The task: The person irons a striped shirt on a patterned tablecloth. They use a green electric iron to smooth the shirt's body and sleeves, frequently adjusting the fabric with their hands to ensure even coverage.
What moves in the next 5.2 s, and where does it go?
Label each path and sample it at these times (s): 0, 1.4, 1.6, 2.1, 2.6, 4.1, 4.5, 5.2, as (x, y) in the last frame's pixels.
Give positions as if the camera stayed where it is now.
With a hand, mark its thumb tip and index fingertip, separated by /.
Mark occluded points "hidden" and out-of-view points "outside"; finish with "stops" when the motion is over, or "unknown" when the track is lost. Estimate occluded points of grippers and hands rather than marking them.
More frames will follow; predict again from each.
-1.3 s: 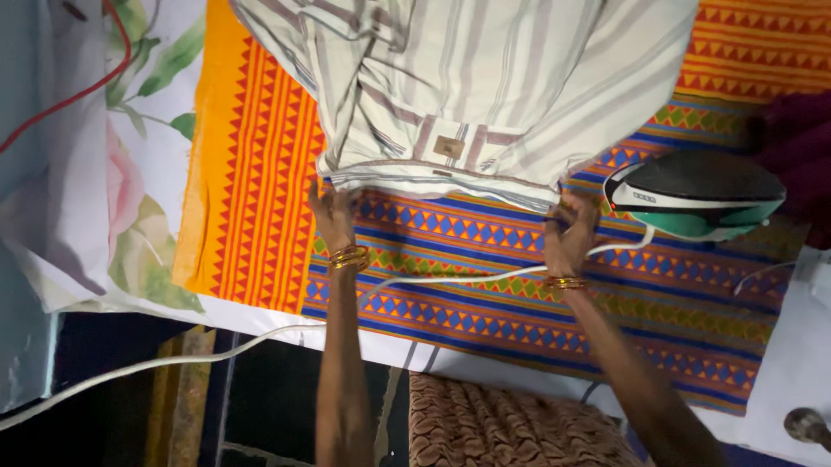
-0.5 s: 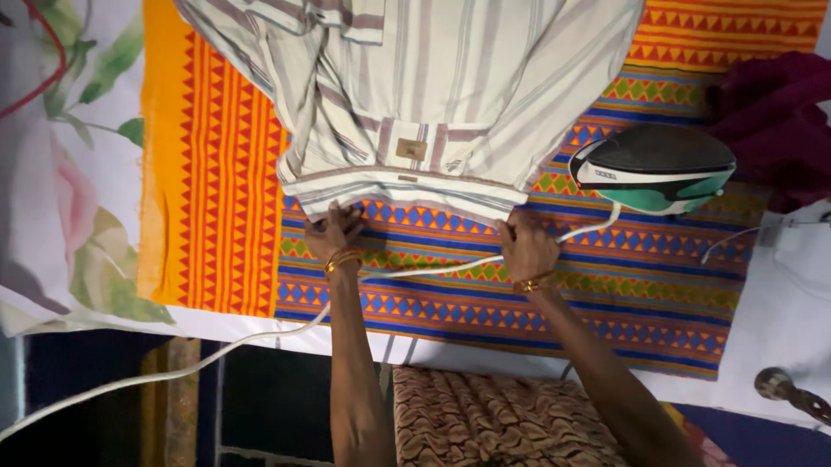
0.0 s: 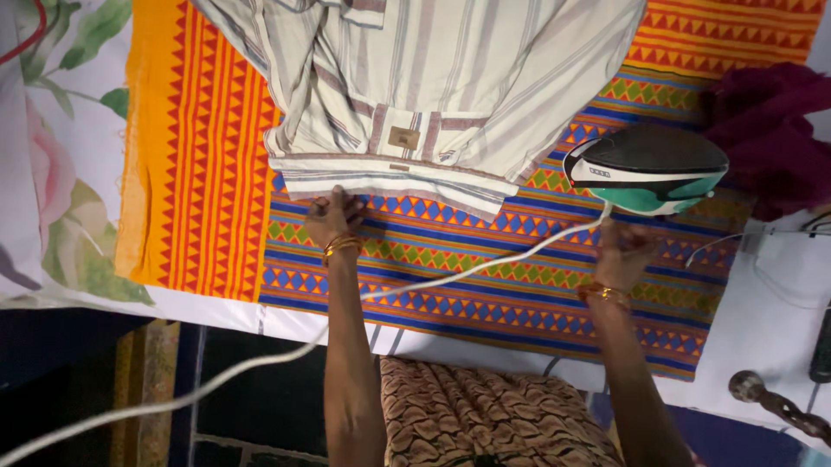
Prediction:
white striped shirt: (422, 71) (426, 88) (419, 72) (414, 48) (413, 40) (413, 25) stops
green electric iron: (647, 170) (467, 186) (451, 186) (436, 177) (404, 173) (307, 137) (411, 162) (384, 158)
left hand: (336, 187)/(333, 198) (375, 187)/(380, 199) (363, 184)/(362, 194) (324, 175)/(322, 192) (304, 180)/(301, 191) (275, 169)/(278, 173) (282, 171)/(283, 176) (279, 174)/(281, 180)
right hand: (607, 221)/(636, 225) (455, 200)/(481, 174) (436, 204)/(456, 177) (420, 193)/(435, 161) (386, 187)/(403, 163) (290, 151)/(312, 130) (394, 174)/(414, 149) (364, 173)/(387, 154)

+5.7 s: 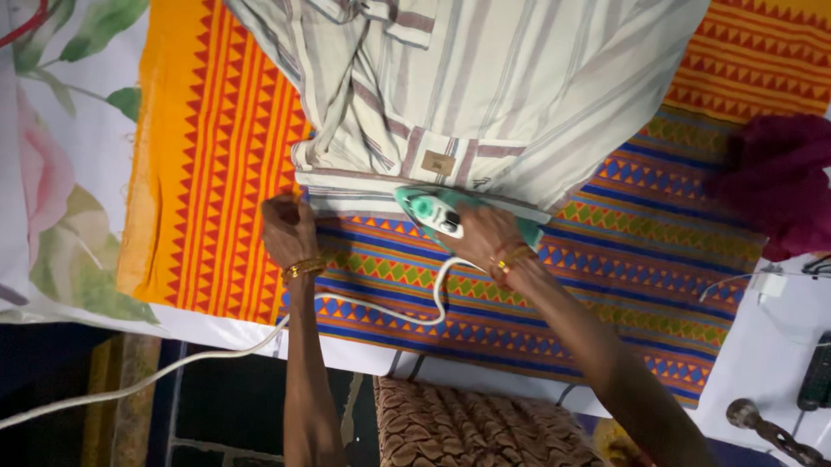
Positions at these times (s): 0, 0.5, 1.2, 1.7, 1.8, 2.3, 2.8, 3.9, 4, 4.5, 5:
white striped shirt: (465, 78) (464, 84) (461, 87) (461, 87) (461, 87) (461, 87) (470, 83) (473, 68) (473, 65) stops
green electric iron: (460, 224) (521, 266) (568, 252) (552, 262) (546, 263) (535, 212) (511, 265) (311, 156) (316, 159) (417, 191) (463, 243)
left hand: (302, 202)/(288, 203) (346, 152)/(302, 155) (417, 221)/(420, 200) (451, 245)/(459, 235) (444, 247)/(458, 236) (394, 207)/(396, 179) (317, 138)/(256, 126) (291, 152)/(284, 162) (292, 152)/(283, 163) (294, 154)/(281, 159) (328, 188)/(304, 195)
right hand: (436, 231)/(457, 215) (512, 266)/(534, 252) (559, 247)/(574, 254) (548, 248)/(557, 257) (541, 249)/(548, 258) (532, 194)/(549, 202) (517, 274)/(540, 250) (351, 178)/(379, 165) (352, 177)/(380, 165) (430, 183)/(452, 189) (471, 234)/(496, 213)

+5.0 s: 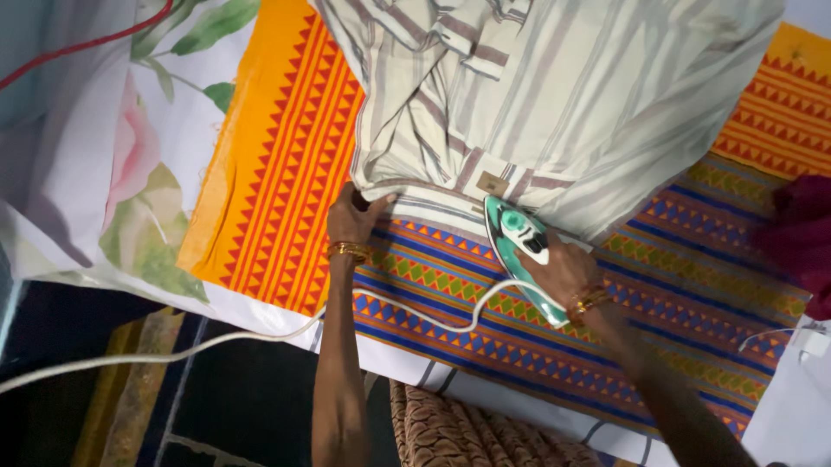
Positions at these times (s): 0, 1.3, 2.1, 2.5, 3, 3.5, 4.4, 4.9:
white striped shirt: (539, 91) (559, 73) (542, 67) (568, 57) (594, 25) (466, 89) (349, 172) (358, 166)
green electric iron: (527, 253) (662, 305) (724, 336) (732, 346) (703, 317) stops
left hand: (386, 194)/(362, 198) (418, 215)/(408, 194) (497, 239)/(503, 229) (534, 211)/(524, 199) (478, 148)/(472, 141) (270, 294)/(251, 275) (172, 181)/(137, 158) (275, 222)/(297, 200)
right hand: (519, 253)/(545, 236) (662, 308)/(671, 300) (705, 344)/(715, 331) (681, 355)/(687, 345) (596, 319)/(591, 306) (496, 165)/(536, 132) (506, 159)/(512, 141) (432, 258)/(432, 248)

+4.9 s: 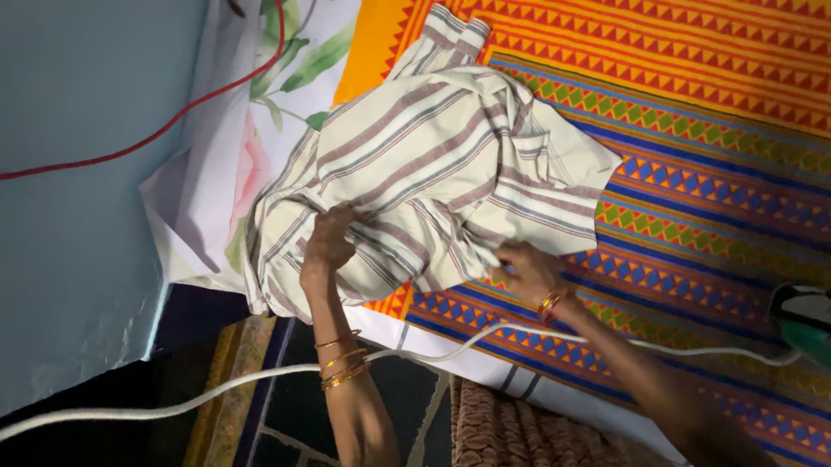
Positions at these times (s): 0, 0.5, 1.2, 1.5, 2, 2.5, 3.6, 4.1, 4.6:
white striped shirt: (415, 182) (422, 198) (238, 195) (302, 175) (421, 197) (419, 193) (428, 201) (407, 186) (424, 185)
left hand: (345, 236)/(364, 216) (343, 194)/(341, 192) (64, 189)/(57, 187) (30, 104)/(37, 110) (386, 152)/(381, 144) (407, 139)/(390, 143) (403, 128)/(394, 121) (490, 165)/(493, 153) (654, 287)/(674, 264)
right hand: (491, 270)/(491, 260) (556, 181)/(542, 190) (462, 127)/(433, 101) (552, 267)/(558, 256) (686, 223)/(682, 220) (581, 304)/(614, 277) (702, 263)/(700, 276) (707, 285)/(742, 278) (705, 293)/(699, 290)

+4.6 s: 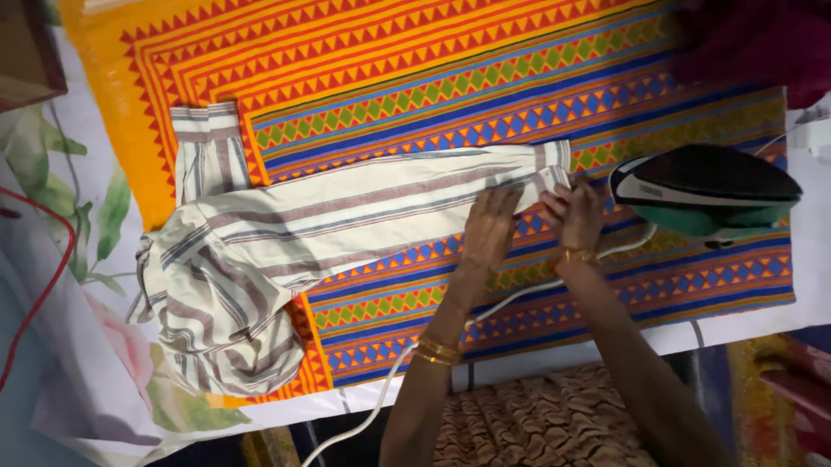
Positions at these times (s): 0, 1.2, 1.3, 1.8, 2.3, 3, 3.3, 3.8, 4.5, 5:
white striped shirt: (292, 240) (280, 247) (280, 247) (280, 247) (280, 247) (280, 247) (280, 247) (272, 247) (267, 247) (265, 245)
green electric iron: (706, 192) (582, 216) (564, 226) (550, 211) (564, 239) (512, 216) (524, 203) (519, 188) (500, 172) (469, 162)
left hand: (516, 219)/(518, 191) (501, 204)/(491, 191) (484, 210)/(480, 202) (422, 252)/(424, 233) (404, 274)/(403, 255) (432, 157)/(432, 145) (434, 149)/(440, 134) (436, 140)/(438, 131) (402, 155)/(394, 143) (375, 159)/(359, 152)
right hand: (570, 191)/(568, 188) (589, 234)/(604, 210) (577, 245)/(590, 211) (553, 219)/(574, 198) (568, 249)/(575, 210) (514, 234)/(518, 202) (515, 220)/(531, 191) (510, 207)/(530, 180) (493, 191)/(508, 160) (458, 185)/(473, 147)

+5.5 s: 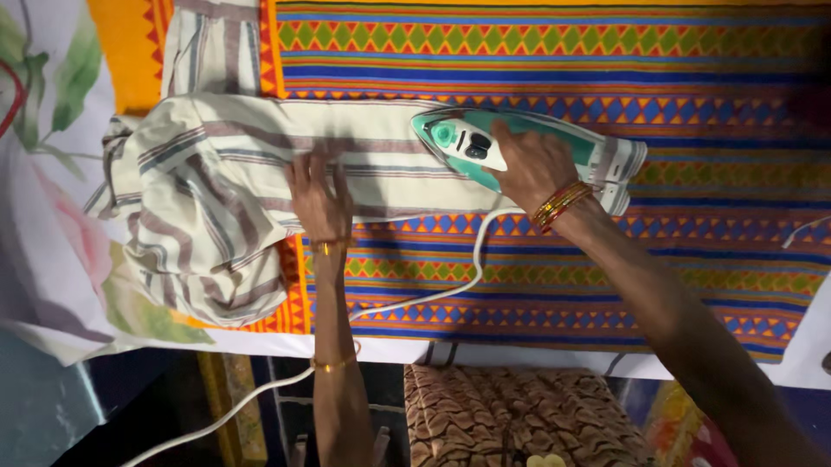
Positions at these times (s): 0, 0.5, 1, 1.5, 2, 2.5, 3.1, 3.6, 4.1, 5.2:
white striped shirt: (286, 169) (259, 183) (259, 185) (257, 186) (268, 191) (266, 192) (270, 196) (274, 181) (252, 172) (318, 187)
green electric iron: (493, 149) (457, 209) (380, 229) (358, 239) (343, 208) (427, 188) (448, 71) (502, 25) (488, 29) (488, 29)
left hand: (337, 168)/(328, 150) (298, 245)/(299, 233) (303, 223)/(313, 232) (305, 217)/(306, 215) (293, 211)/(281, 213) (300, 229)/(295, 230) (334, 170)/(327, 156) (336, 115)/(331, 91) (325, 109)/(323, 97) (358, 122)/(357, 106)
right hand: (484, 172)/(500, 129) (488, 227)/(480, 189) (425, 222)/(407, 197) (404, 239)/(418, 205) (374, 204)/(388, 175) (451, 180)/(478, 157) (485, 74)/(496, 26) (517, 69)/(541, 26) (578, 120)/(583, 101) (626, 139)/(622, 131)

